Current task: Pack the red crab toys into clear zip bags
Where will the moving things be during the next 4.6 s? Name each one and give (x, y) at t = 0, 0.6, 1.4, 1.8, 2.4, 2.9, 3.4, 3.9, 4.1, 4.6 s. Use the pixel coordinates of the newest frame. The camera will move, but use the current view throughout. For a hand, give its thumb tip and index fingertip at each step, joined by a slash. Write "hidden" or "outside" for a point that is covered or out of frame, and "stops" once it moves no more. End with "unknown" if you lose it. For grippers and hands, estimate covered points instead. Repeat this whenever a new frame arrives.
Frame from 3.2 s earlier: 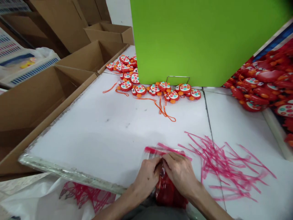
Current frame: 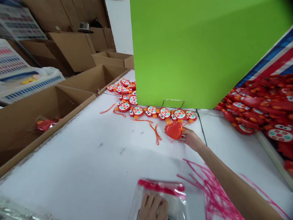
red crab toy: (174, 130) (163, 139) outside (181, 208) (171, 204) (171, 215) outside outside outside outside
clear plastic bag: (161, 202) (161, 202) (161, 202) outside outside outside outside outside outside outside
right hand: (179, 132)/(176, 129) (164, 140)/(170, 131) (188, 213)/(178, 194) (191, 209)/(182, 188) (182, 211)/(178, 185) (183, 215)/(177, 194) outside (162, 206)/(157, 206) (159, 201)/(155, 204) (237, 207)/(236, 206)

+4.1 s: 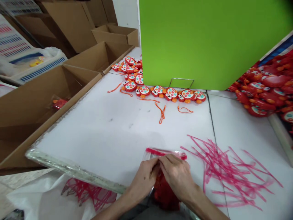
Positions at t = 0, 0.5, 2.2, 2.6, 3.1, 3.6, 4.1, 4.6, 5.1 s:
red crab toy: (165, 191) (170, 185) hidden (58, 103) stops
red crab toy: (187, 95) (187, 95) (187, 95) (187, 95) (187, 95) (187, 95) (187, 95) (186, 98) (186, 169)
clear plastic bag: (164, 186) (168, 184) hidden (57, 102) stops
clear plastic bag: hidden hidden (137, 138) (137, 138) (148, 147) (164, 184) (167, 161) stops
left hand: (160, 165)/(166, 172) (159, 162)/(161, 167) unknown
right hand: (162, 162)/(158, 164) (231, 172)/(230, 172) (195, 109)/(194, 99) (169, 110)/(166, 107) (170, 148)/(166, 137) (179, 172)/(180, 176) (195, 105)/(189, 93) (187, 99)/(187, 98) (188, 167)/(181, 159)

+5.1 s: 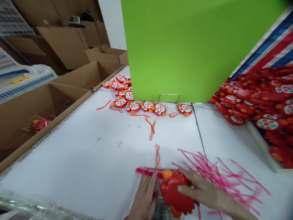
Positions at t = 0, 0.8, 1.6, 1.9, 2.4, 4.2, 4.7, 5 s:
red crab toy: (178, 192) (166, 182) outside (160, 218) (164, 215) hidden (84, 134) (84, 134)
clear plastic bag: (158, 196) (157, 212) (159, 218) (157, 214) (161, 212) hidden (85, 134) (85, 134)
left hand: (151, 194)/(158, 175) (158, 197)/(159, 199) (151, 183)/(152, 190) (152, 187)/(158, 189) (150, 186)/(153, 190) unknown
right hand: (180, 189)/(173, 179) (174, 188)/(172, 170) (163, 201)/(165, 204) (157, 185)/(155, 187) (191, 174)/(190, 175) (222, 161)/(216, 153) (181, 110)/(183, 105) (189, 114)/(184, 116)

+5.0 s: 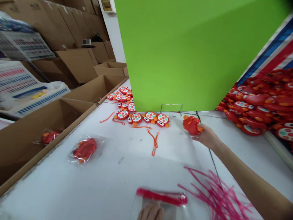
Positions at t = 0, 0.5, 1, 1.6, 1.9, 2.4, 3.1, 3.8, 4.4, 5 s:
red crab toy: (192, 125) (172, 165) outside outside outside outside outside outside outside (58, 126)
clear plastic bag: (161, 207) (161, 207) (161, 207) outside outside outside outside outside outside (57, 125)
right hand: (195, 125)/(190, 127) (176, 170)/(175, 157) outside outside/(174, 203) outside/(174, 208) outside (174, 206)/(171, 210) (183, 219)/(182, 213) outside (174, 134)/(171, 120)

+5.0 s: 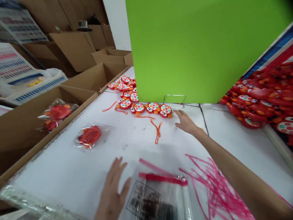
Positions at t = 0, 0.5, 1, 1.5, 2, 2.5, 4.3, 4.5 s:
red crab toy: (60, 112) (51, 127) stops
red crab toy: (165, 110) (163, 123) (155, 160) (153, 173) (164, 147) (179, 164) hidden hidden
clear plastic bag: (58, 111) (49, 126) stops
clear plastic bag: (149, 189) (157, 188) (158, 202) (158, 202) (160, 210) (167, 213) (160, 203) (168, 211)
left hand: (127, 179)/(125, 165) (144, 160)/(144, 152) (152, 164)/(151, 153) (147, 178)/(149, 163) (146, 199)/(152, 189) (166, 216)/(170, 198) (169, 202)/(170, 200) (170, 207)/(171, 204)
right hand: (177, 124)/(174, 110) (167, 127)/(163, 121) (165, 155)/(160, 151) (166, 165)/(160, 160) (172, 147)/(168, 141) (186, 166)/(184, 161) unknown

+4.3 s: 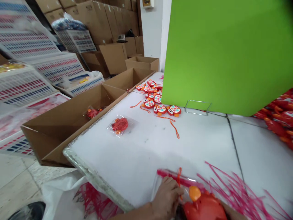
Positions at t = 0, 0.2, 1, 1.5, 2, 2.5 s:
red crab toy: hidden hidden (192, 187) outside outside (183, 218)
clear plastic bag: (174, 197) (181, 207) (178, 214) (181, 217) (178, 217) (182, 215)
left hand: (184, 197)/(185, 197) (185, 202)/(186, 201) (173, 175)/(171, 180) (175, 177)/(174, 183) (173, 186)/(179, 193) (171, 183)/(174, 191)

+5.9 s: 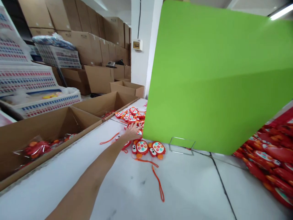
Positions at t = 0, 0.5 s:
red crab toy: (137, 133) (138, 168)
left hand: (140, 137)/(141, 129) (138, 162)/(136, 151)

